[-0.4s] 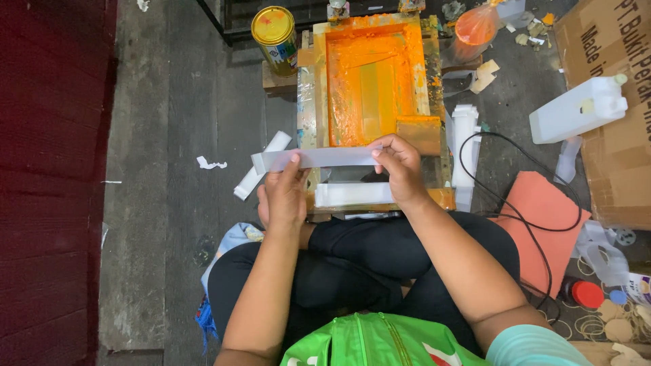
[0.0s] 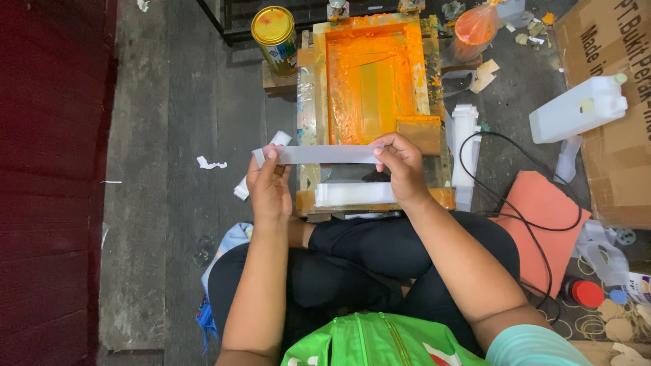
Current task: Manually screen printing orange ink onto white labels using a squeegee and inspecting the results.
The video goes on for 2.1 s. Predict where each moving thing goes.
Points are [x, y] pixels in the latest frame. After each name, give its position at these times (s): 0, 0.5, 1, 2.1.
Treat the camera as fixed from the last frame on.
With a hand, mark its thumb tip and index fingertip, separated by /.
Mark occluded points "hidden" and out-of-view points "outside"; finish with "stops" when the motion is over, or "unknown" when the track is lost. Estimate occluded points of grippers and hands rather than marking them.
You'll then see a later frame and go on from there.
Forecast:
translucent white label strip: [317, 155] [317, 151] [295, 155] [238, 160]
left hand: [272, 151]/[270, 145] [259, 147]/[259, 142] [244, 144]/[245, 137] [202, 199]/[204, 189]
right hand: [376, 151]/[370, 145] [372, 150]/[367, 144] [350, 164]/[350, 164] [278, 135]/[272, 125]

